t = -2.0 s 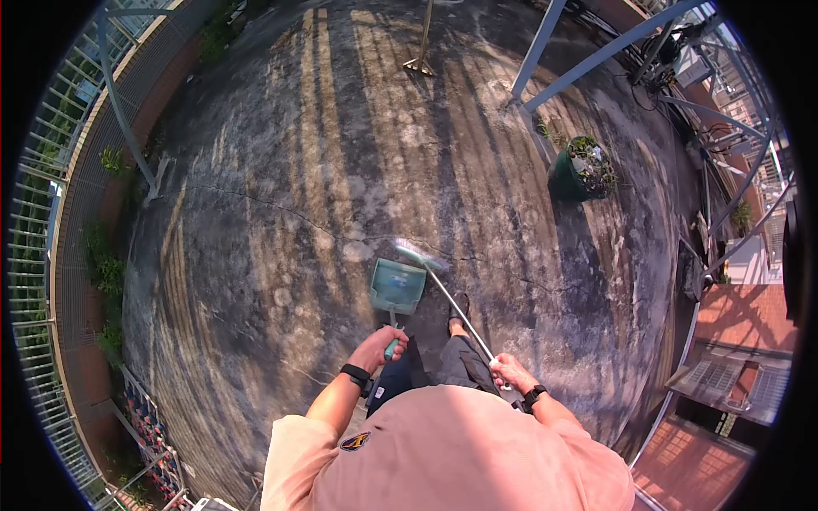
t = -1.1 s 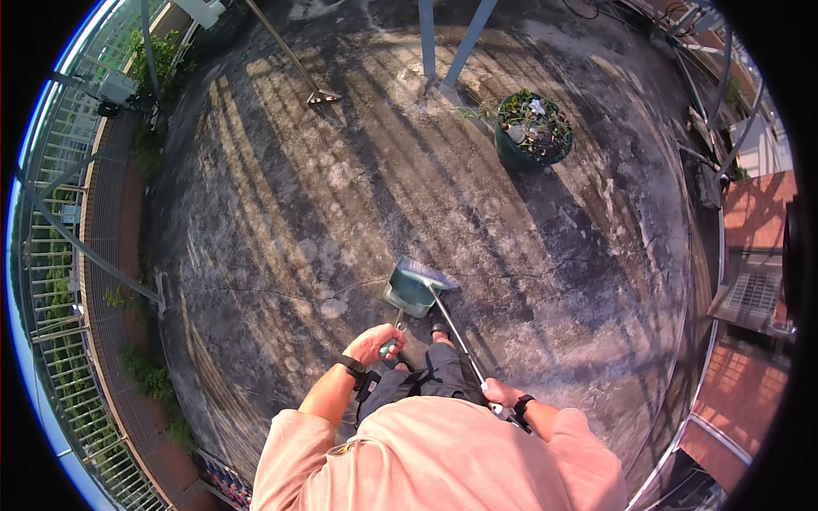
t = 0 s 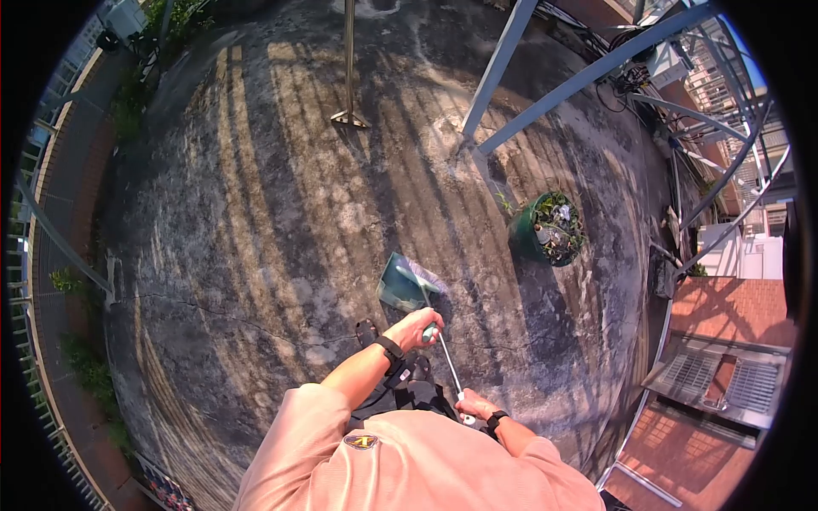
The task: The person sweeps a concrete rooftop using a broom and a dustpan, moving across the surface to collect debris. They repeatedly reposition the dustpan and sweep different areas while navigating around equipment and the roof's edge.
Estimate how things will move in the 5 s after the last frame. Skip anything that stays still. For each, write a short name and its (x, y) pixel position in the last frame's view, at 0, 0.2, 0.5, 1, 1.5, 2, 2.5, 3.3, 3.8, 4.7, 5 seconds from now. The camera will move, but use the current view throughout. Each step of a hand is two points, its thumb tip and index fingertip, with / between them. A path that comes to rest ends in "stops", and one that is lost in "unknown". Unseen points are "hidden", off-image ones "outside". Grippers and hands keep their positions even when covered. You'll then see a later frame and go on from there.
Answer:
green long-handled dustpan: (403, 289) (405, 287) (436, 271) (462, 216) (438, 167) (437, 102) (431, 95) (337, 168) (318, 154) (322, 199) (325, 214)
broom with metal handle: (421, 276) (420, 281) (463, 194) (457, 198) (440, 129) (443, 30) (423, 118) (347, 161) (250, 99) (298, 180) (285, 172)
left hand: (440, 325)/(438, 324) (441, 323)/(438, 322) (439, 312)/(434, 312) (460, 256)/(454, 257) (442, 215)/(435, 215) (443, 139)/(442, 142) (435, 126)/(431, 127) (383, 193)/(381, 199) (370, 186)/(370, 191) (381, 192)/(383, 195) (375, 212)/(387, 193)
right hand: (457, 402)/(460, 400) (470, 400)/(476, 397) (497, 305)/(502, 304) (497, 319)/(499, 318) (496, 232)/(501, 231) (466, 88)/(469, 91) (516, 202)/(515, 199) (482, 164)/(483, 161) (351, 97)/(355, 93) (415, 111)/(417, 107) (402, 147)/(403, 144)

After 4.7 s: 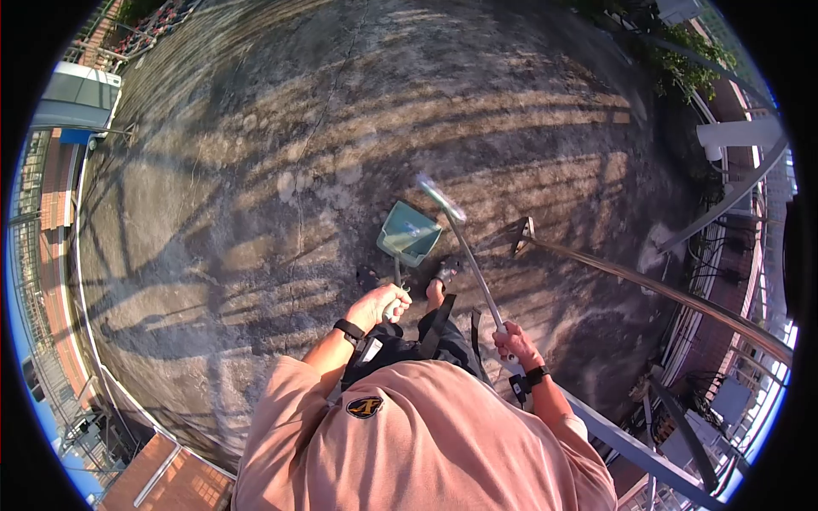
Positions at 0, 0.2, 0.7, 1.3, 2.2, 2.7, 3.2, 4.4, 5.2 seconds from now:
green long-handled dustpan: (409, 235) (394, 234) (355, 244) (374, 174) (315, 179) (258, 172) (271, 161) (427, 80) (598, 88)
broom with metal handle: (442, 201) (460, 181) (373, 215) (405, 58) (334, 118) (320, 105) (313, 150) (469, 63) (617, 175)
left hand: (407, 298)/(402, 302) (386, 291)/(410, 300) (378, 284)/(377, 290) (389, 240)/(387, 245) (329, 222)/(326, 224) (280, 211)/(278, 217) (277, 213)/(266, 218) (389, 112)/(383, 111) (543, 73)/(542, 74)
right hand: (495, 337)/(501, 338) (466, 311)/(471, 312) (455, 328)/(461, 330) (451, 143)/(457, 146) (438, 185)/(445, 185) (401, 199)/(407, 198) (419, 256)/(423, 254) (503, 188)/(508, 189) (562, 195)/(562, 201)

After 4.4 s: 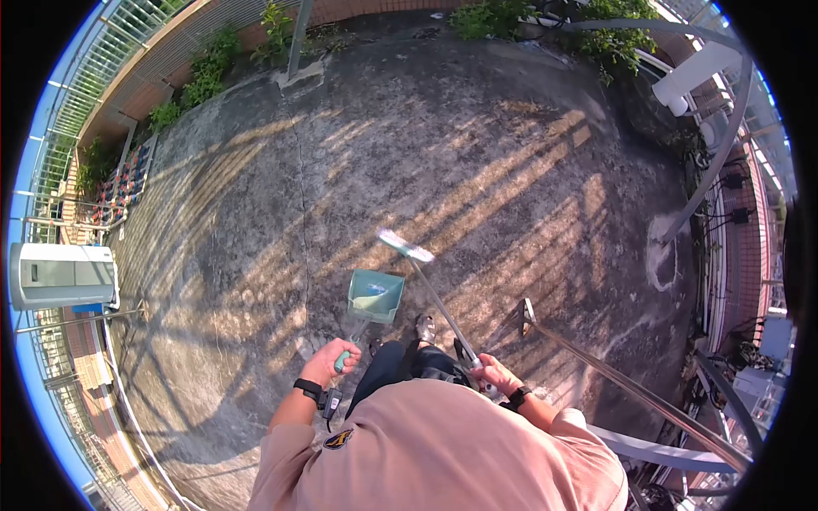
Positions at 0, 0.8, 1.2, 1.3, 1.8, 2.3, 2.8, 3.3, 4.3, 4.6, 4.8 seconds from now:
green long-handled dustpan: (374, 296) (544, 204) (630, 249) (643, 255) (667, 264) (675, 266) (689, 303) (698, 292) (697, 283) (703, 284) (706, 289)
broom with metal handle: (406, 247) (588, 268) (665, 305) (673, 316) (648, 284) (678, 291) (687, 361) (679, 294) (723, 250) (707, 272) (699, 284)
left hand: (357, 349)/(352, 352) (478, 245)/(477, 246) (591, 241)/(589, 241) (610, 246)/(609, 246) (653, 257)/(655, 252) (667, 256)/(670, 253) (686, 286)/(686, 287) (693, 290)/(696, 286) (704, 295)/(701, 297) (705, 300)/(702, 303) (703, 308)/(702, 309)
right hand: (472, 373)/(477, 369) (534, 330)/(535, 335) (620, 314)/(618, 316) (634, 318)/(630, 320) (602, 289)/(598, 294) (647, 307)/(644, 313) (665, 350)/(663, 353) (661, 334)/(657, 338) (713, 289)/(712, 292) (695, 330)/(693, 334) (686, 351)/(686, 355)

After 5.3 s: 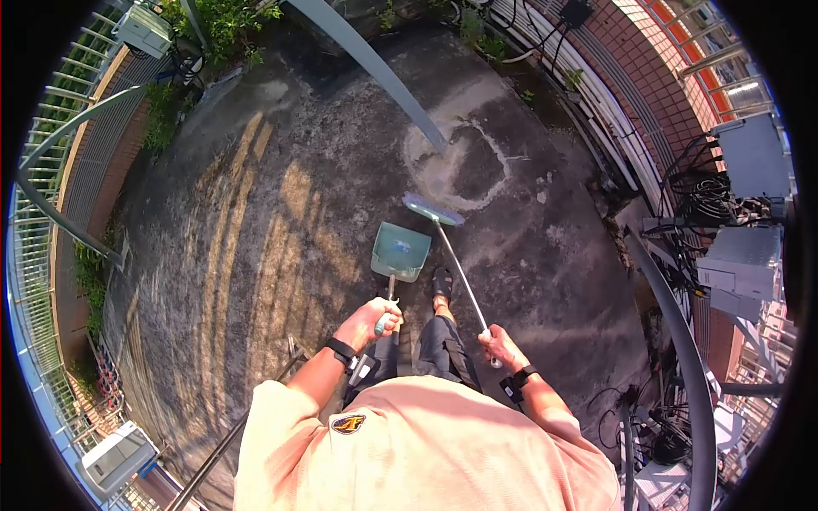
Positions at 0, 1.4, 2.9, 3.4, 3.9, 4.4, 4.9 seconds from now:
green long-handled dustpan: (400, 253) (256, 196) (209, 147) (177, 174) (173, 170) (158, 162) (153, 189)
broom with metal handle: (433, 211) (304, 107) (245, 100) (204, 156) (151, 131) (178, 131) (161, 180)
left hand: (399, 309)/(390, 312) (280, 245)/(279, 249) (222, 178)/(220, 181) (187, 183)/(192, 182) (189, 182)/(187, 187) (170, 167)/(169, 169) (166, 179)/(165, 184)
right hand: (480, 336)/(486, 340) (338, 187)/(343, 190) (307, 135)/(312, 135) (257, 146)/(261, 144) (194, 116)/(197, 115) (227, 119)/(229, 117) (193, 126)/(194, 125)

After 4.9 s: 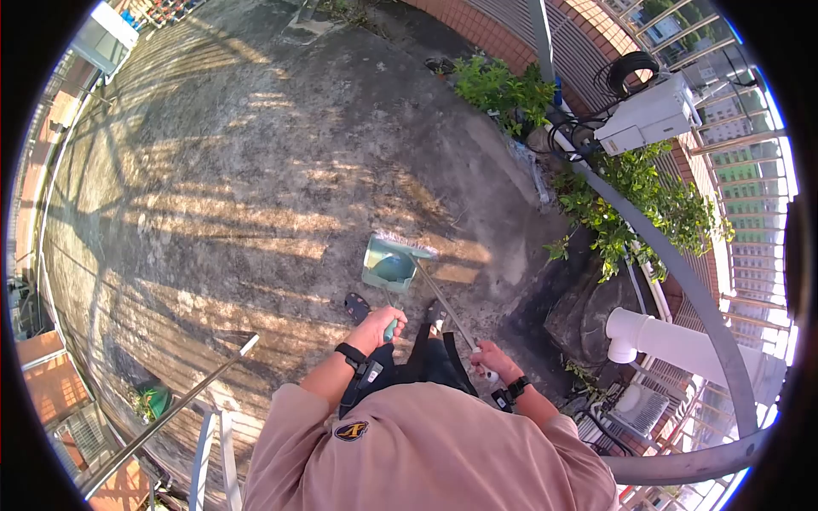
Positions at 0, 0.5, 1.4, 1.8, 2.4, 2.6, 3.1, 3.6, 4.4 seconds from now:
green long-handled dustpan: (390, 266) (379, 261) (371, 255) (370, 186) (396, 118) (396, 111) (348, 121) (291, 136) (292, 91)
broom with metal handle: (405, 245) (502, 226) (399, 230) (401, 113) (445, 87) (425, 107) (373, 89) (335, 77) (327, 38)
left hand: (404, 318)/(398, 320) (370, 335)/(365, 335) (374, 298)/(369, 300) (369, 252)/(365, 256) (388, 173)/(391, 178) (389, 155)/(388, 158) (359, 155)/(356, 159) (319, 159)/(328, 161) (312, 113)/(312, 117)
right hand: (473, 360)/(475, 359) (496, 299)/(497, 304) (441, 352)/(446, 349) (458, 220)/(461, 217) (462, 183)/(466, 181) (473, 212)/(475, 211) (448, 159)/(453, 158) (375, 149)/(382, 150) (400, 64)/(406, 63)

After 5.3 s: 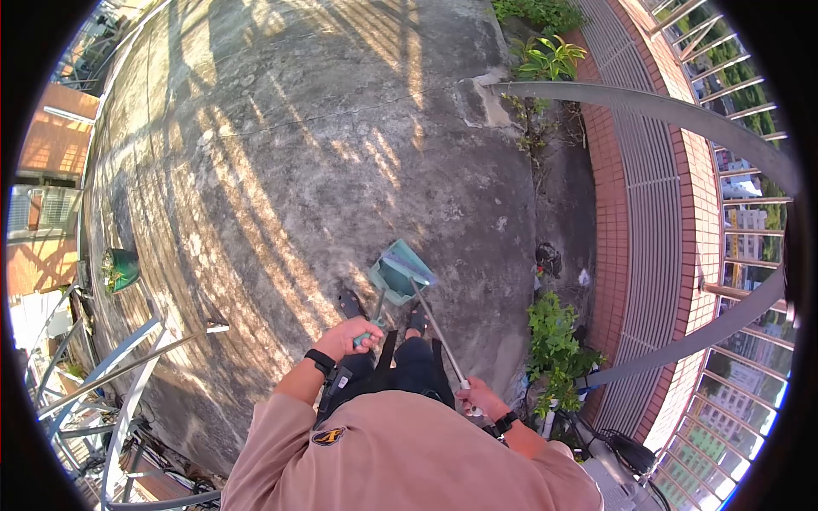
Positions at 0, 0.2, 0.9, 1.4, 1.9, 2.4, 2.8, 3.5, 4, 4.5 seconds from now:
green long-handled dustpan: (397, 275) (362, 259) (258, 227) (263, 205) (279, 148) (257, 169) (277, 212) (233, 201) (224, 124) (229, 120)
broom with metal handle: (408, 267) (405, 212) (309, 215) (289, 133) (332, 84) (281, 162) (270, 160) (251, 148) (274, 48) (264, 115)
left hand: (380, 332)/(373, 333) (352, 319)/(344, 321) (293, 251)/(286, 254) (276, 245)/(270, 249) (287, 198)/(283, 202) (263, 221)/(266, 221) (295, 351)/(296, 350) (238, 265)/(243, 268) (227, 170)/(221, 173) (229, 151)/(224, 155)
right hand: (457, 394)/(463, 389) (447, 342)/(455, 339) (373, 331)/(378, 327) (359, 209)/(366, 205) (379, 166)/(385, 162) (375, 225)/(382, 218) (335, 220)/(340, 217) (316, 193)/(322, 191) (317, 85)/(322, 83) (323, 167)/(327, 166)

